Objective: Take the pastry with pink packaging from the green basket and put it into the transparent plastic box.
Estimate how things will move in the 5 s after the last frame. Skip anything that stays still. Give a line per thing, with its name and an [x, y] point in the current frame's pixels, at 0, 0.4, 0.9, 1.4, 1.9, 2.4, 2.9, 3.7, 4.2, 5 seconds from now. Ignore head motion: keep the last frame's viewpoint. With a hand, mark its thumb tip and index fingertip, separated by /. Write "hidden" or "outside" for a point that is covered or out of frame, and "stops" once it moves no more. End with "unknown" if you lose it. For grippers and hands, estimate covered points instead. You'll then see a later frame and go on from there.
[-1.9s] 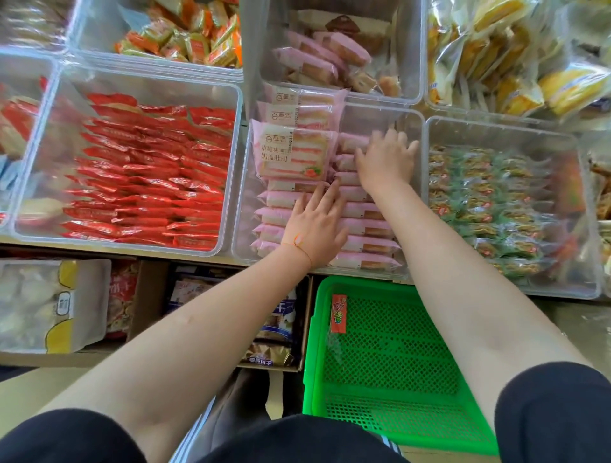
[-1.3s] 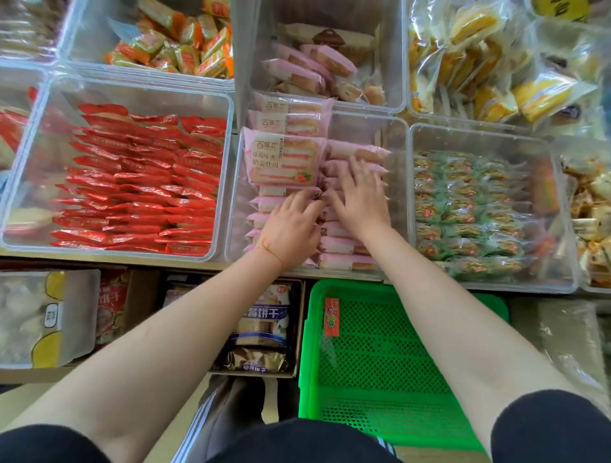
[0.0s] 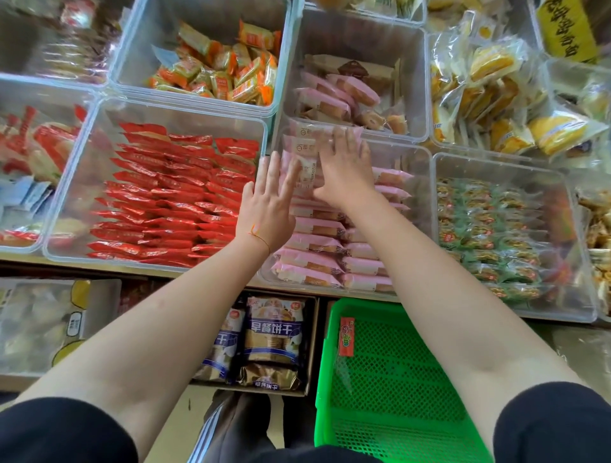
left hand: [284, 210]/[291, 160] [287, 207]/[288, 159] [288, 207]/[292, 160] [287, 210]/[308, 165] [292, 211]/[310, 166] [291, 209]/[302, 162] [285, 205]/[279, 179] [288, 210]/[283, 175] [288, 208]/[285, 174] [278, 207]/[270, 160]
right hand: [313, 188]/[320, 129] [357, 167]/[354, 162] [355, 172]/[354, 176] [325, 133]/[321, 132] [349, 136]/[343, 127] [343, 133]/[334, 122] [334, 141]/[329, 130] [348, 129]/[345, 127] [361, 138]/[358, 129] [293, 187]/[297, 145]

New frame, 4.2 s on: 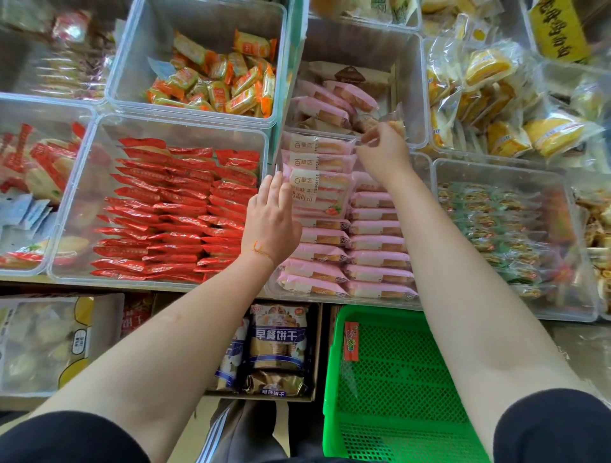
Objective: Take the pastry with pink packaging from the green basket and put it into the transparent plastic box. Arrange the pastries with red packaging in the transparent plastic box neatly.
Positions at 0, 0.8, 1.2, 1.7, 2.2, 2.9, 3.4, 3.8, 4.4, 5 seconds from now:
left hand: [291, 220]/[287, 186] [282, 218]/[272, 172] [291, 208]/[271, 170] [137, 233]/[134, 197] [89, 200]/[74, 155] [103, 190]/[83, 146] [111, 188]/[89, 137] [112, 189]/[96, 138] [146, 194]/[144, 189] [136, 211]/[138, 204]
right hand: [362, 147]/[359, 139] [296, 198]/[298, 156] [294, 208]/[297, 155] [202, 261]/[207, 256] [166, 252]/[174, 242] [233, 199]/[234, 175] [221, 211]/[223, 178] [210, 191]/[211, 168] [188, 215]/[176, 175] [199, 209]/[199, 202]

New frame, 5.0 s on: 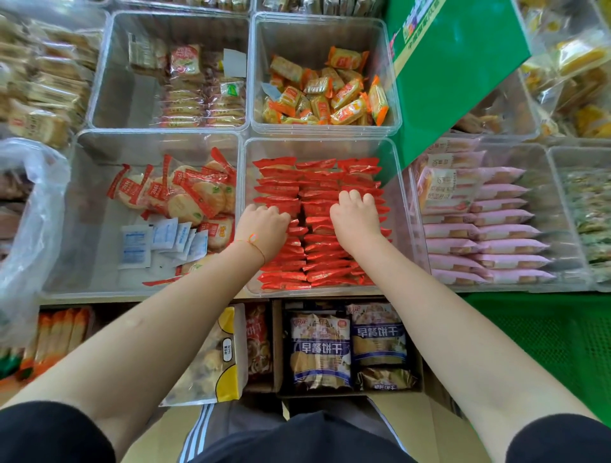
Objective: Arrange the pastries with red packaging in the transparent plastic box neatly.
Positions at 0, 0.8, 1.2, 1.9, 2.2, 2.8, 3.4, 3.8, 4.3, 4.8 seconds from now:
left hand: [286, 224]/[280, 218] [287, 241]/[284, 228] [278, 237]/[275, 241] [277, 232]/[276, 240] [284, 262]/[280, 257] [281, 267]/[279, 268] [283, 267]/[280, 269] [276, 268]/[273, 273] [333, 265]/[331, 269] [337, 271]/[337, 270]
right hand: [344, 217]/[338, 210] [337, 219]/[329, 224] [332, 228]/[326, 229] [338, 237]/[333, 241] [319, 255]/[320, 251] [327, 266]/[333, 264] [337, 265]/[344, 262] [335, 273]/[334, 278] [380, 270]/[387, 269] [386, 237]/[383, 239]

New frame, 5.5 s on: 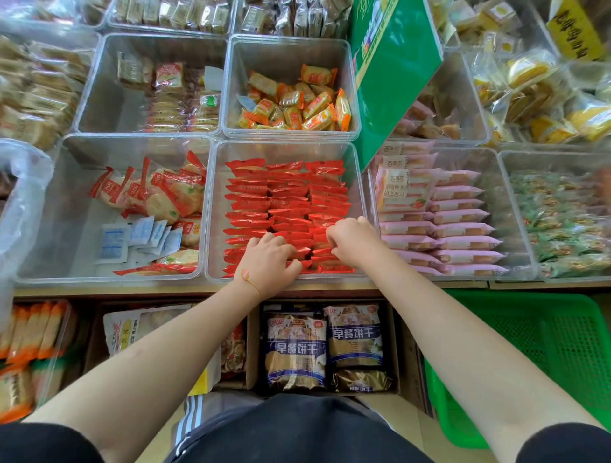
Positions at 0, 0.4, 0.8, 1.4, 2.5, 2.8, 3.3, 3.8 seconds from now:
left hand: [297, 258]/[293, 254] [296, 255]/[285, 264] [296, 258]/[297, 248] [306, 257]/[294, 250] [306, 243]/[298, 228] [299, 224]/[294, 221] [293, 218]/[292, 209] [296, 214]/[289, 206]
right hand: [337, 241]/[334, 244] [339, 232]/[332, 232] [335, 234]/[335, 235] [329, 233]/[331, 240] [342, 211]/[334, 210] [330, 207]/[334, 207] [335, 203]/[329, 204] [331, 208]/[325, 208]

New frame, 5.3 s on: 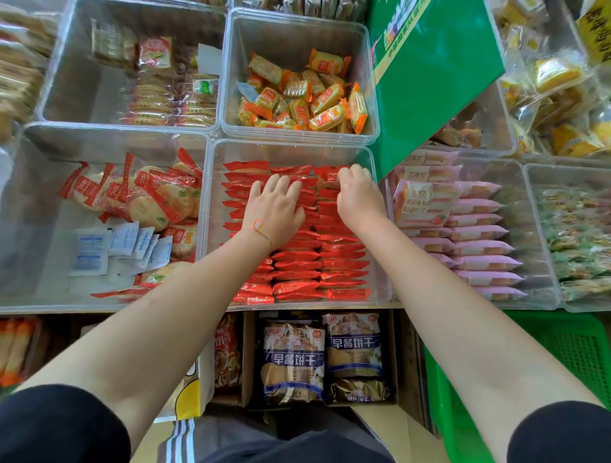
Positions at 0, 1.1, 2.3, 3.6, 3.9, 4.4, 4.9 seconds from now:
red-edged pastry packet: [331, 174] [332, 187] [341, 175] [334, 170] stops
left hand: [300, 205]/[295, 180] [321, 206]/[321, 167] [291, 207]/[290, 189] [230, 200]/[218, 161] [232, 200]/[223, 159] [230, 200]/[223, 162] [230, 202]/[222, 164]
right hand: [351, 186]/[344, 181] [332, 205]/[340, 205] [359, 159]/[355, 161] [318, 190]/[338, 173] [270, 197]/[286, 170] [305, 177]/[297, 179] [301, 174]/[290, 174]

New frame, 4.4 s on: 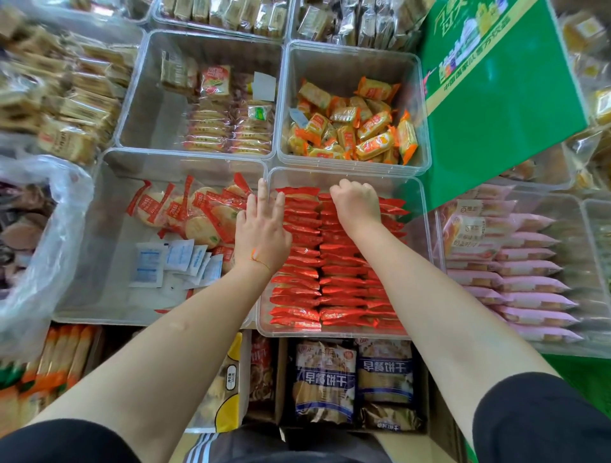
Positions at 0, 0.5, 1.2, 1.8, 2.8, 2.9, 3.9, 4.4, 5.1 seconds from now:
left hand: [283, 226]/[277, 190] [282, 227]/[277, 191] [283, 228]/[277, 191] [278, 225]/[273, 187] [278, 217]/[274, 184] [279, 217]/[275, 184] [302, 231]/[283, 196] stops
right hand: [353, 204]/[345, 207] [349, 202]/[339, 202] [357, 188]/[349, 191] [321, 217]/[335, 192] [280, 227]/[284, 194] [283, 226]/[288, 194] [356, 213]/[349, 211] [357, 205]/[350, 204] [350, 187]/[347, 184]

